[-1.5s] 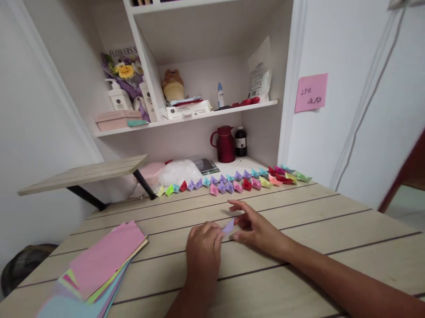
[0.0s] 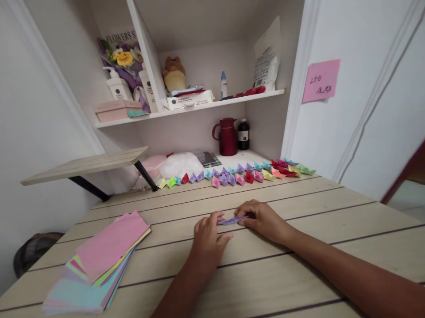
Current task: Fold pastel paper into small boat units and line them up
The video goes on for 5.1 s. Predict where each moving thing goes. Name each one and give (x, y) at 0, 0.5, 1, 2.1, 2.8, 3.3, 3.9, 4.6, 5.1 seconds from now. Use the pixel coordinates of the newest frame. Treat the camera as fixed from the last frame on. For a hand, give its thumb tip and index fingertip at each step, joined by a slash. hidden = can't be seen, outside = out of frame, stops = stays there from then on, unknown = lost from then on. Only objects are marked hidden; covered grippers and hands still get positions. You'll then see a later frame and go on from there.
purple folded paper boat: (230, 221) (235, 218) (231, 223) (235, 222) (238, 229) (240, 231) (243, 232) (241, 226) (240, 228)
left hand: (228, 233)/(227, 217) (224, 237)/(231, 230) (224, 236)/(228, 229) (225, 227)/(229, 232) (226, 234)/(234, 238) (230, 234)/(237, 239) (236, 233)/(238, 235) (231, 236)/(235, 234) (229, 241)/(234, 227)
right hand: (240, 221)/(238, 221) (242, 220)/(234, 206) (242, 223)/(237, 221) (245, 222)/(235, 220) (243, 231)/(237, 224) (243, 230)/(241, 230) (247, 228)/(243, 233) (256, 223)/(244, 209) (254, 224)/(244, 213)

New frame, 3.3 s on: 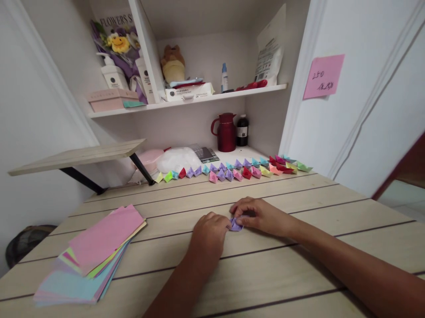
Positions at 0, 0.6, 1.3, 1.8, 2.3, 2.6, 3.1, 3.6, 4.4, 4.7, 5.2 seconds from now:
purple folded paper boat: (235, 225) (238, 226) (236, 220) (236, 222) (236, 218) (232, 215) (200, 193) (200, 181) (204, 180) stops
left hand: (226, 228)/(232, 233) (232, 227)/(233, 229) (226, 229)/(231, 228) (225, 235)/(230, 221) (229, 229)/(233, 228) (228, 225)/(231, 228) (199, 202)/(203, 203) (200, 187)/(202, 189) (199, 187)/(201, 179) (204, 189)/(204, 193) (205, 200)/(206, 203)
right hand: (239, 224)/(236, 224) (243, 222)/(238, 227) (251, 217)/(241, 204) (250, 218)/(240, 207) (245, 206)/(241, 206) (242, 199)/(240, 203) (241, 198)/(241, 204) (241, 199)/(240, 205) stops

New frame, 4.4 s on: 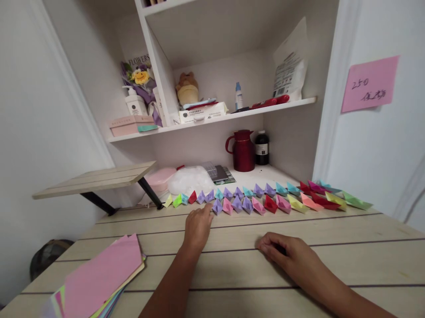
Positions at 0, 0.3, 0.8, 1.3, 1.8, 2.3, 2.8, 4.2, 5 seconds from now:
left hand: (211, 218)/(213, 208) (216, 221)/(216, 226) (217, 238)/(218, 242) (202, 295)/(211, 294) (134, 261)/(135, 251) (134, 290)/(139, 250) (112, 297)/(123, 264) (115, 277)/(122, 247) unknown
right hand: (263, 247)/(262, 255) (262, 247)/(262, 255) (262, 247)/(262, 257) (258, 262)/(250, 248) (260, 260)/(251, 246) stops

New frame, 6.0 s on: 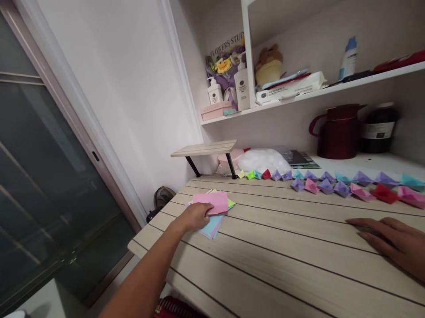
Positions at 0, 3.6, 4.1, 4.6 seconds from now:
pink square paper sheet: (211, 203) (208, 211) (212, 213) (212, 220)
left hand: (207, 220)/(215, 208) (195, 235)/(189, 203) (215, 248)/(198, 208) (217, 247)/(200, 208)

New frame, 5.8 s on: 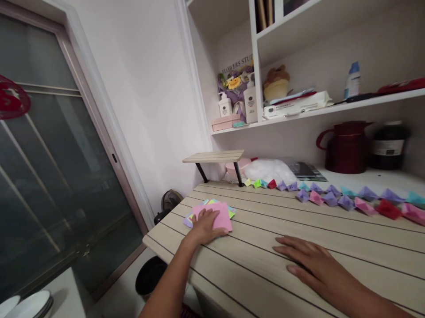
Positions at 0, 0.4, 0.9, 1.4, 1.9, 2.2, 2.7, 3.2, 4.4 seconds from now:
pink square paper sheet: (212, 217) (212, 216) (213, 217) (214, 218) (211, 209) (191, 199) (296, 229) (308, 228) (320, 230)
left hand: (228, 235)/(220, 213) (222, 231)/(218, 215) (222, 234)/(218, 216) (220, 235)/(220, 217) (211, 219)/(213, 219) (186, 208)/(188, 208) (282, 222)/(286, 228) (294, 212)/(296, 212) (293, 211)/(293, 223)
right hand: (289, 269)/(275, 252) (272, 252)/(262, 242) (232, 218)/(228, 213) (233, 224)/(228, 216) (232, 220)/(230, 212) (237, 215)/(237, 207) (319, 231)/(314, 216) (365, 220)/(342, 208) (357, 226)/(353, 230)

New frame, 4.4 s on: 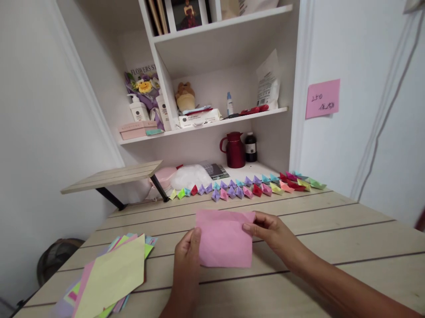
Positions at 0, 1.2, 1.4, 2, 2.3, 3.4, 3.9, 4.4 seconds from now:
pink square paper sheet: (225, 238) (224, 242) (217, 233) (237, 231) (238, 238) (223, 225) (225, 227) (227, 234)
left hand: (202, 229)/(206, 240) (203, 232)/(207, 243) (199, 232)/(204, 237) (204, 239)/(204, 219) (195, 225)/(195, 212) (223, 245)/(209, 221) (214, 235)/(213, 238) (212, 234)/(192, 217)
right hand: (244, 226)/(243, 229) (254, 222)/(245, 205) (249, 234)/(241, 209) (250, 235)/(252, 231) (249, 234)/(255, 235) (247, 234)/(249, 230) (246, 232)/(241, 222) (245, 235)/(241, 211)

